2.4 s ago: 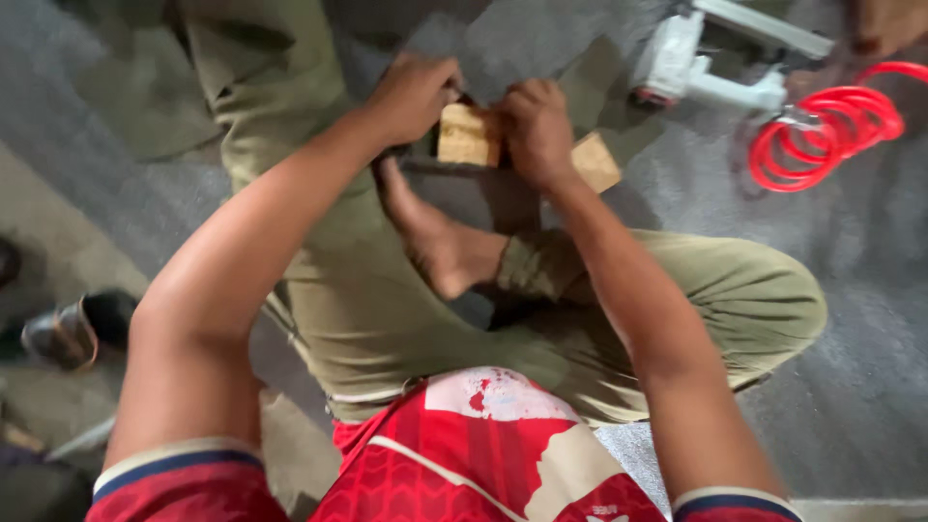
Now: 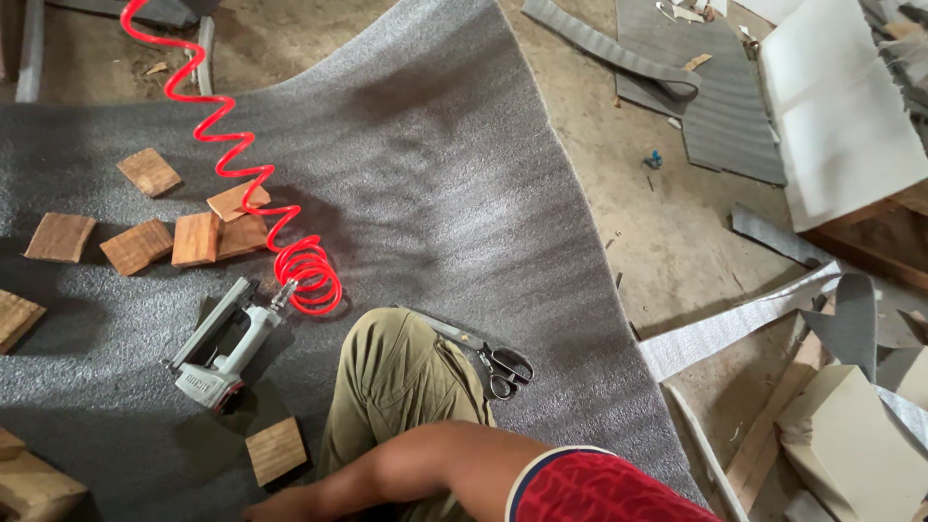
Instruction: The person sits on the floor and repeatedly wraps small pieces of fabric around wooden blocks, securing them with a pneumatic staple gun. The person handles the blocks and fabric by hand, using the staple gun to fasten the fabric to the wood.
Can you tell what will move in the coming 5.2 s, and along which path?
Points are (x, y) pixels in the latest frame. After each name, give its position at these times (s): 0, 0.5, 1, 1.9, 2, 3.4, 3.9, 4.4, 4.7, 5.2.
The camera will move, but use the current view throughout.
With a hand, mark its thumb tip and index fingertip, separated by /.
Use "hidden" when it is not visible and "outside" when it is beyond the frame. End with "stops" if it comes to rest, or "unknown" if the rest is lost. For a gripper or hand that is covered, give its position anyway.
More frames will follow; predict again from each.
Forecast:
grey pneumatic staple gun: (228, 348) (228, 348) (228, 348) (219, 336) (220, 344) (171, 490) (169, 505) (171, 431) (218, 368) (212, 384)
red coiled air hose: (304, 273) (304, 273) (304, 273) (304, 273) (304, 273) (303, 459) (296, 478) (297, 418) (289, 320) (250, 341)
small wooden block: hidden hidden hidden outside outside (186, 519) (193, 512) (178, 508) stops
olive fabric piece: hidden hidden hidden (177, 504) (171, 506) outside outside (146, 514) (154, 497) (120, 500)

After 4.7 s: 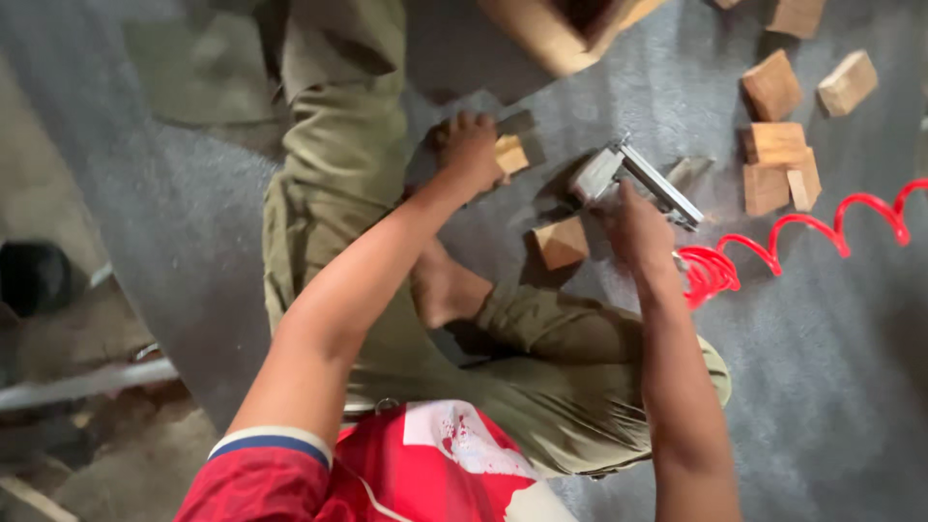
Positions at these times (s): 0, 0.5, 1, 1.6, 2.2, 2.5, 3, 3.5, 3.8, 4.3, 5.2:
grey pneumatic staple gun: (631, 183) (632, 189) (632, 189) (632, 189) (632, 189) (632, 189) (632, 189) (632, 189) (632, 189) (619, 187) (591, 159)
red coiled air hose: (705, 276) (719, 262) (719, 262) (719, 262) (719, 262) (719, 262) (719, 262) (719, 262) (719, 262) (704, 266) (625, 295)
small wooden block: (509, 154) (536, 173) (569, 198) (560, 233) (568, 251) (576, 254) (586, 255) (578, 245) (563, 224) (525, 162) (541, 163)
olive fabric piece: (522, 133) (549, 123) (585, 149) (574, 197) (584, 210) (596, 218) (601, 220) (593, 216) (576, 190) (523, 193) (529, 187)
left hand: (511, 181)/(490, 113) (536, 175)/(526, 151) (543, 187)/(534, 151) (533, 217)/(547, 202) (541, 210)/(553, 202) (555, 204)/(557, 188) (588, 219)/(570, 223) (588, 226)/(575, 200) (562, 192)/(552, 199) (523, 139)/(490, 168) (520, 157)/(514, 170)
right hand: (601, 210)/(626, 174) (562, 199)/(566, 169) (596, 216)/(621, 179) (601, 228)/(601, 219) (612, 233)/(627, 214) (611, 244)/(618, 245) (629, 251)/(624, 256) (616, 226)/(636, 193) (604, 219)/(632, 167) (592, 220)/(618, 172) (590, 167)/(590, 176)

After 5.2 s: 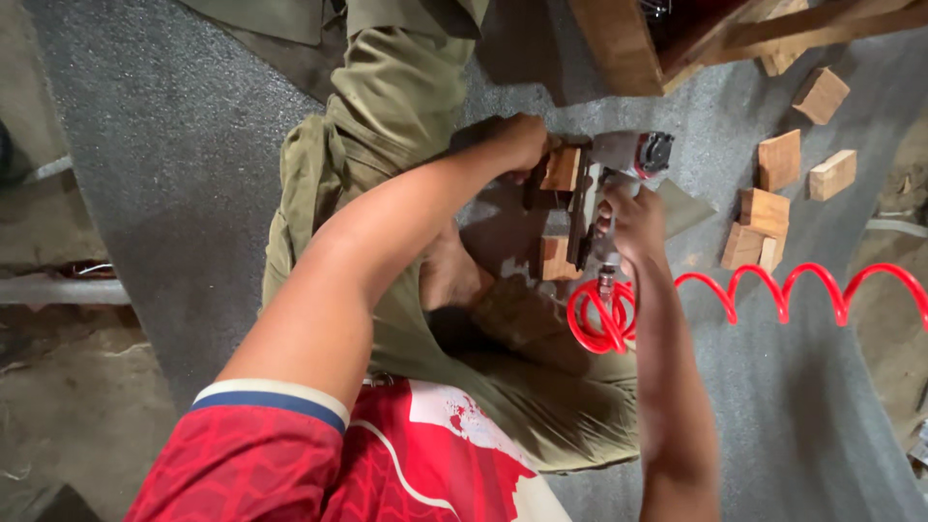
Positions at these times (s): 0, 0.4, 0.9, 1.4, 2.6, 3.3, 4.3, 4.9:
grey pneumatic staple gun: (612, 181) (617, 184) (612, 174) (642, 180) hidden (724, 262) stops
red coiled air hose: (603, 315) (601, 311) (595, 306) (616, 309) (698, 304) stops
small wooden block: (561, 168) (564, 164) (561, 160) (562, 151) (689, 262) (654, 323) (696, 341) (627, 300)
olive fabric piece: (542, 188) (542, 185) (542, 172) (559, 195) outside outside outside outside
left hand: (542, 156)/(532, 168) (559, 141)/(537, 148) (557, 145)/(537, 150) (561, 137)/(560, 114) (669, 262)/(697, 222) (662, 311)/(697, 305) (717, 347)/(724, 290) (638, 275)/(617, 259)
right hand: (608, 187)/(604, 195) (609, 189)/(605, 195) (607, 183)/(602, 181) (622, 188)/(625, 194) (672, 278)/(730, 255) (665, 323)/(684, 321) (700, 354)/(718, 367) (648, 307)/(743, 286)

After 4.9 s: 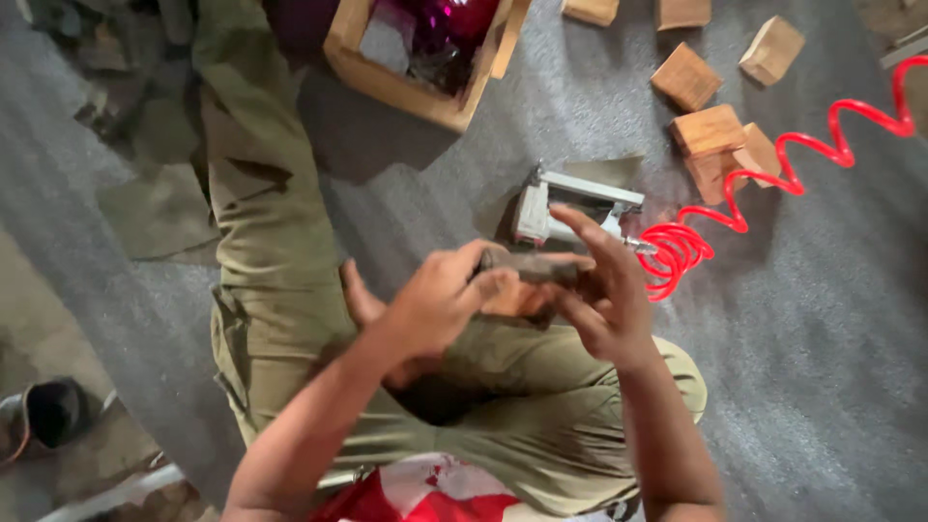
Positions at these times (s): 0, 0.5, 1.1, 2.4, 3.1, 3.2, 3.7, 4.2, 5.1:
grey pneumatic staple gun: (577, 209) (574, 202) (575, 199) (505, 196) (514, 182) (539, 179) (599, 203) (591, 201) (595, 208)
red coiled air hose: (671, 258) (671, 258) (636, 303) (556, 318) (568, 311) (583, 311) (682, 284) (674, 272) (674, 272)
small wooden block: (518, 297) (459, 194) (480, 202) (473, 201) (469, 188) (469, 188) (446, 200) hidden hidden
olive fabric piece: (529, 265) (435, 211) (405, 231) (356, 206) (358, 224) (358, 224) (426, 212) hidden hidden
olive fabric piece: (157, 213) (157, 213) (157, 213) (157, 213) (157, 213) (157, 213) (157, 213) (157, 213) (118, 211)
left hand: (506, 271)/(505, 263) (451, 170)/(447, 189) (470, 189)/(459, 217) (470, 206)/(467, 209) (466, 217)/(463, 199) (460, 216)/(456, 193) (455, 236)/(444, 161) outside (104, 201)/(78, 191)
right hand: (548, 293)/(590, 231) (542, 223)/(565, 174) (573, 218)/(575, 199) (510, 214)/(512, 215) (520, 208)/(520, 209) (536, 197)/(537, 200) (581, 233)/(604, 198) (562, 239)/(586, 201) (514, 296)/(516, 251)

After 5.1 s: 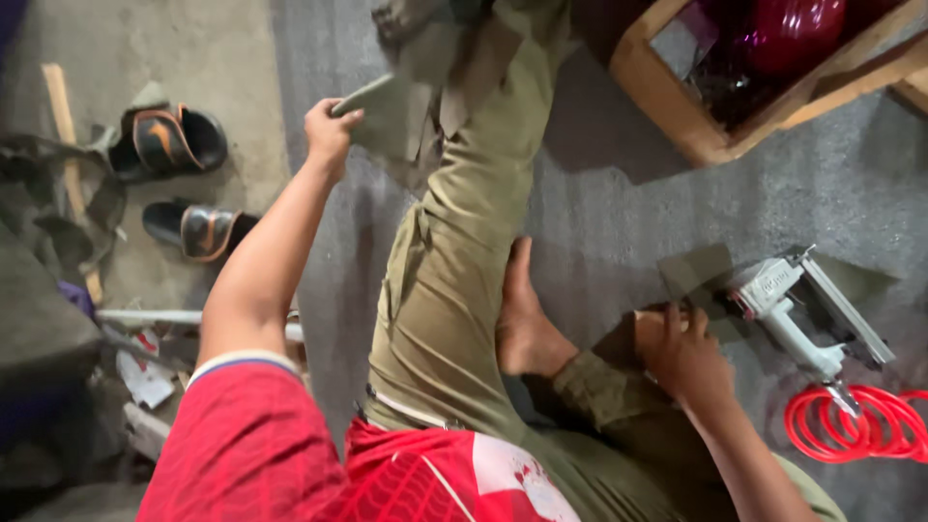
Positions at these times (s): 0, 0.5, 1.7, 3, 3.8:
olive fabric piece: (384, 116) (362, 55) (634, 228) (609, 205) (609, 205)
grey-brown fabric piece: (414, 159) (414, 159) (414, 159) (395, 136) (343, 94)
left hand: (369, 101)/(354, 85) (358, 56)/(344, 23) (618, 216)/(682, 173) (368, 112)/(363, 102) (471, 101)/(482, 69)
right hand: (649, 346)/(674, 306) (641, 328)/(657, 310) (646, 352)/(671, 312) (663, 344)/(679, 301) (660, 345)/(689, 288)

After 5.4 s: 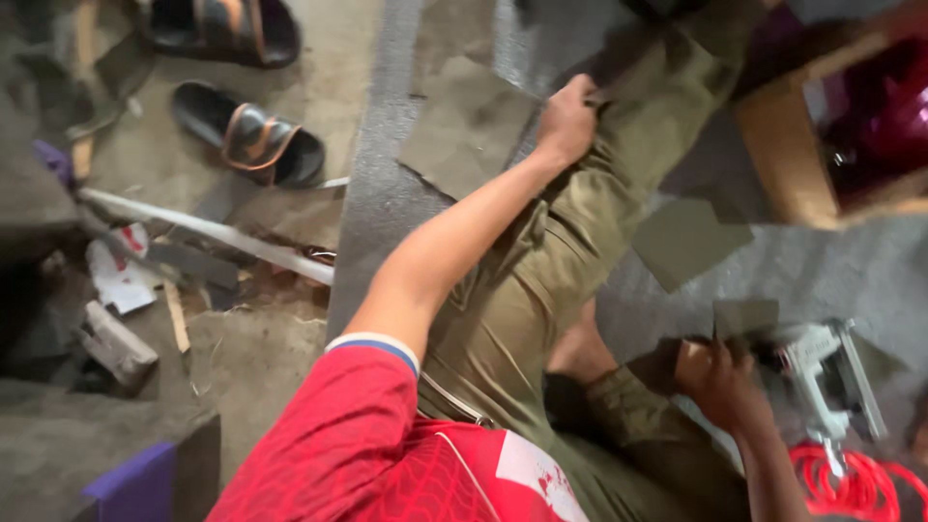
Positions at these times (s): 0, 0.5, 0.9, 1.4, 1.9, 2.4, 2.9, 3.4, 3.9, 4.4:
small wooden block: (696, 362) (693, 367) (692, 372) (723, 375) (723, 375) (712, 371) (708, 359) (731, 259) (737, 272) (743, 286)
olive fabric piece: (690, 238) (690, 238) (690, 238) (696, 236) (669, 111) (546, 69) stops
olive fabric piece: (606, 99) (440, 93) (438, 87) (829, 246) (634, 357) (816, 253) (766, 287) (744, 239) (821, 276) (918, 360)
left hand: (600, 80)/(597, 67) (404, 84)/(410, 96) (370, 56)/(395, 54) (552, 186)/(579, 174) (567, 379)/(567, 373) (693, 284)/(705, 268) (670, 270)/(681, 235) (668, 235)/(658, 204) (677, 229)/(674, 219) (708, 251)/(727, 234)
right hand: (671, 378)/(718, 322) (673, 382)/(713, 335) (679, 382)/(701, 354) (637, 280)/(680, 245) (686, 130)/(689, 119) (703, 331)/(721, 331) (680, 339)/(722, 338) (676, 237)/(743, 241) (667, 260)/(734, 233) (681, 270)/(711, 254)

